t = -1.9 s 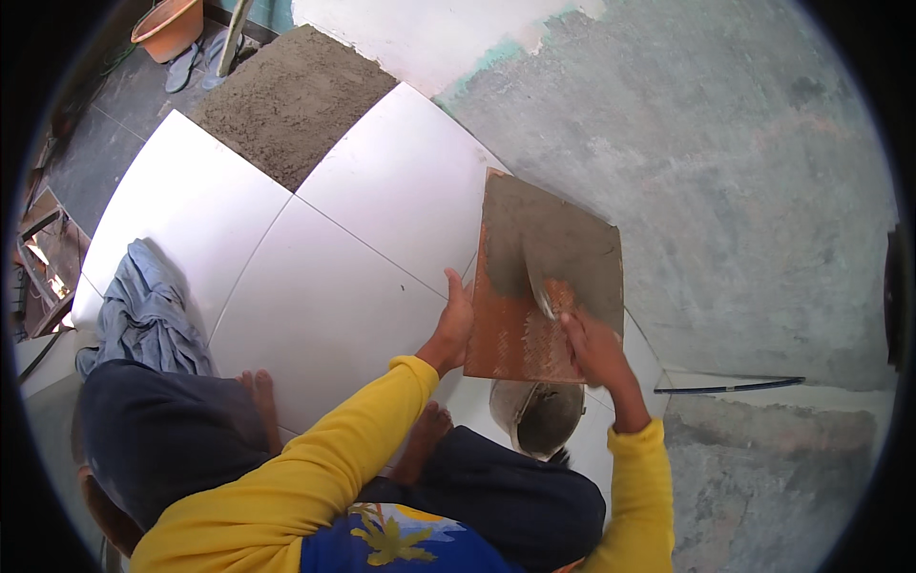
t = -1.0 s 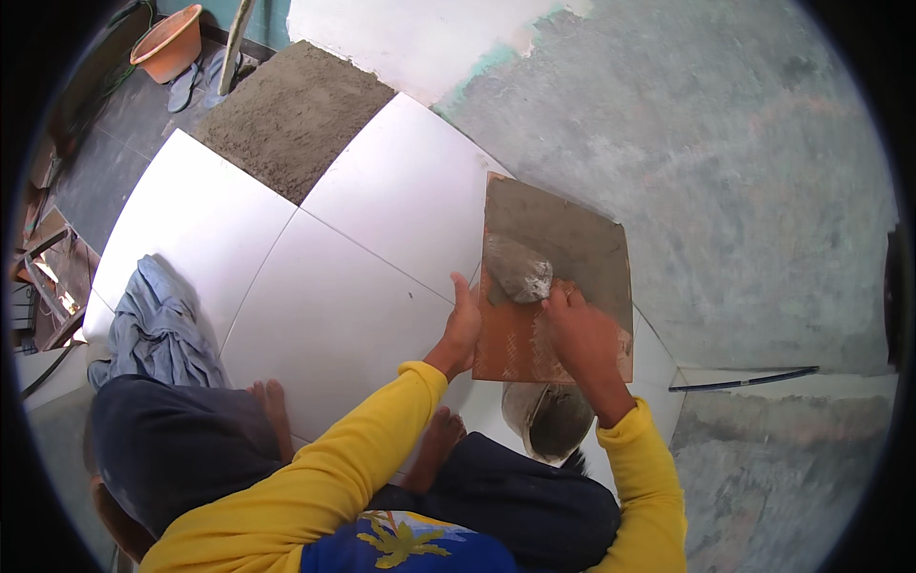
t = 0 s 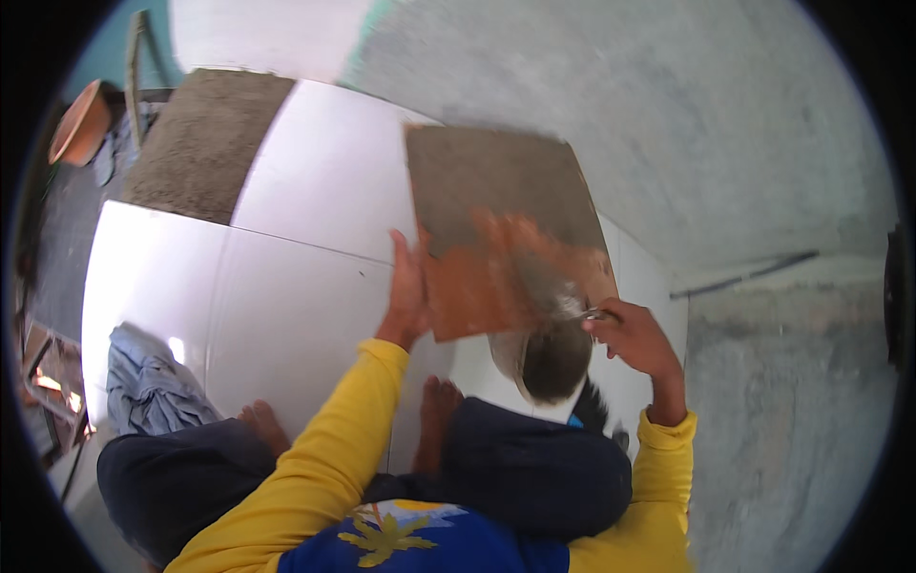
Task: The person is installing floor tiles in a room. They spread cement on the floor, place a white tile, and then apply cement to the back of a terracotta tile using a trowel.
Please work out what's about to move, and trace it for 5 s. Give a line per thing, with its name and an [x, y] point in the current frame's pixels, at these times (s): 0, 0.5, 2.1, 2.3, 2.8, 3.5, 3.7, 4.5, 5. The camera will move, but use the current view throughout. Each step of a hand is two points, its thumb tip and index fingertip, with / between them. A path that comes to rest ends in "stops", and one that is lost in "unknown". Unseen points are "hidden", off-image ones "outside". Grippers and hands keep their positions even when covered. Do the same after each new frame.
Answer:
square terracotta-backed tile: [505, 229] [518, 237] [516, 244] [516, 245] [523, 241] [515, 233] stops
metal trowel with wooden handle: [545, 286] [559, 345] [498, 349] [506, 349] [610, 346] [612, 317] [619, 304] [612, 307] [632, 290]
left hand: [395, 229]/[446, 223] [403, 233]/[442, 230] [428, 248]/[465, 247] [429, 243]/[465, 240] [432, 236]/[464, 232] [428, 242]/[459, 241] stops
right hand: [593, 322]/[602, 323] [567, 377]/[573, 381] [516, 362]/[515, 382] [530, 369]/[526, 389] [617, 401]/[607, 398] [630, 364]/[630, 361] [642, 333]/[646, 341] [633, 348]/[628, 355] [659, 319]/[665, 324]

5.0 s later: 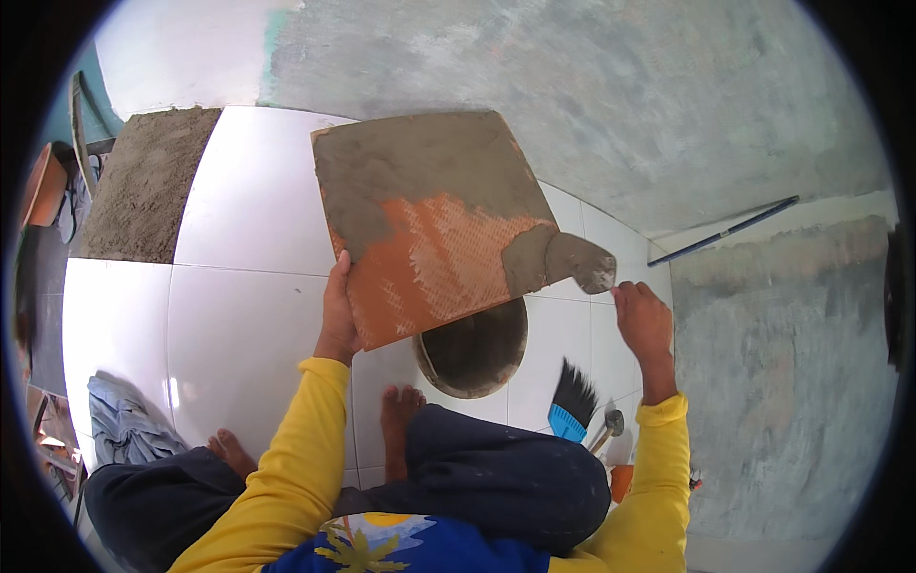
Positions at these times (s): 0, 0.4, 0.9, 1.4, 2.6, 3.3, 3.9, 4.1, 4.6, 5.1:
metal trowel with wooden handle: [582, 264] [599, 262] [519, 262] [558, 243] [492, 259] [485, 220] [564, 208] [552, 184] [544, 195] [539, 353]
left hand: [342, 251]/[380, 247] [341, 253]/[377, 248] [341, 253]/[381, 248] [348, 252]/[387, 248] [348, 244]/[396, 241] [344, 250]/[393, 249] [340, 260]/[385, 259] [341, 260]/[388, 259] [350, 258]/[398, 257] [349, 242]/[398, 242]
right hand: [617, 291]/[625, 296] [619, 284]/[623, 290] [567, 285]/[561, 309] [581, 265]/[580, 285] [533, 293]/[528, 318] [528, 240]/[528, 264] [582, 223]/[591, 235] [579, 209]/[581, 227] [561, 217]/[566, 231] [556, 382]/[571, 386]

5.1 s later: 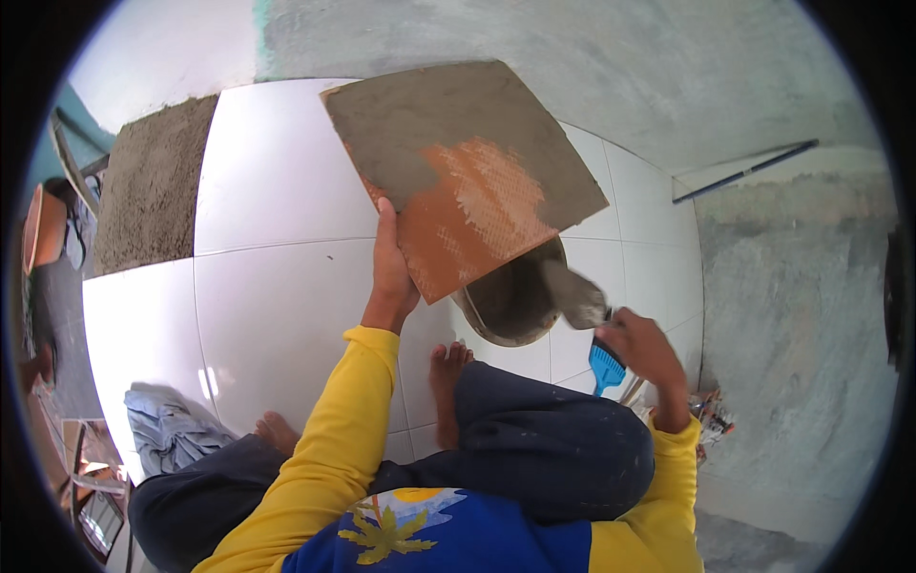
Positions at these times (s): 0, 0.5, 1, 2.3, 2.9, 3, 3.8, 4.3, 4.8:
metal trowel with wooden handle: [574, 295] [508, 288] [487, 315] [526, 304] [561, 270] [589, 244] [576, 186] [494, 158] [552, 198]
left hand: [375, 200]/[425, 194] [369, 201]/[423, 195] [374, 200]/[431, 196] [376, 201]/[435, 199] [377, 202]/[434, 195] [378, 203]/[435, 195] [375, 207]/[438, 196] [384, 217]/[436, 200] [383, 216]/[433, 202]
right hand: [594, 324]/[608, 327] [527, 318]/[530, 322] [509, 341]/[519, 345] [557, 352]/[547, 358] [573, 327]/[582, 318] [606, 303]/[611, 292] [614, 212]/[618, 221] [534, 181]/[534, 207] [574, 222]/[587, 227]

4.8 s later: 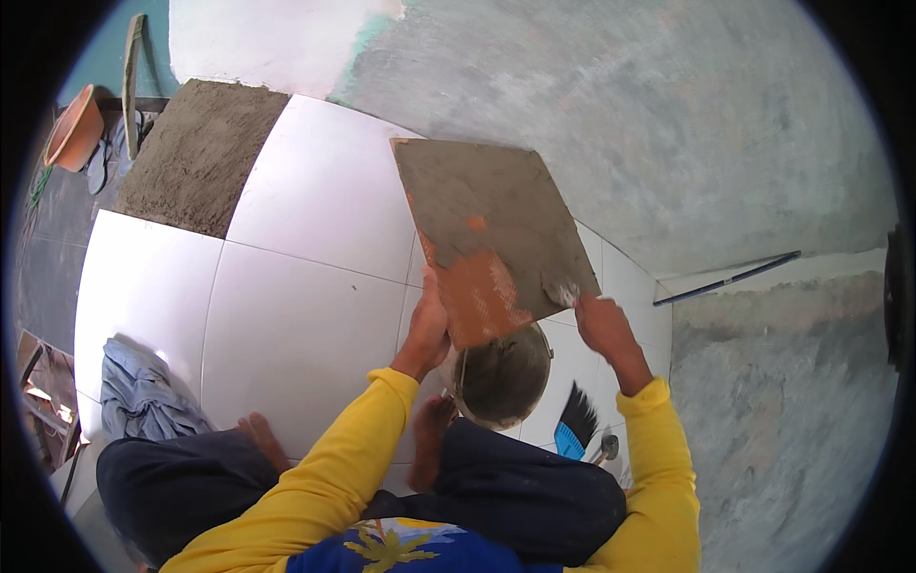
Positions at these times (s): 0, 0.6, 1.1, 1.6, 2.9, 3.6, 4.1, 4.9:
metal trowel with wooden handle: [560, 285] [541, 245] [519, 336] [516, 334] [547, 304] [553, 324] [604, 297] [519, 362]
right hand: [574, 308]/[584, 314] [563, 268]/[561, 286] [543, 365]/[553, 371] [533, 380]/[538, 387] [521, 358]/[536, 356] [590, 360]/[594, 359] [630, 326]/[620, 340] [551, 397]/[555, 397]

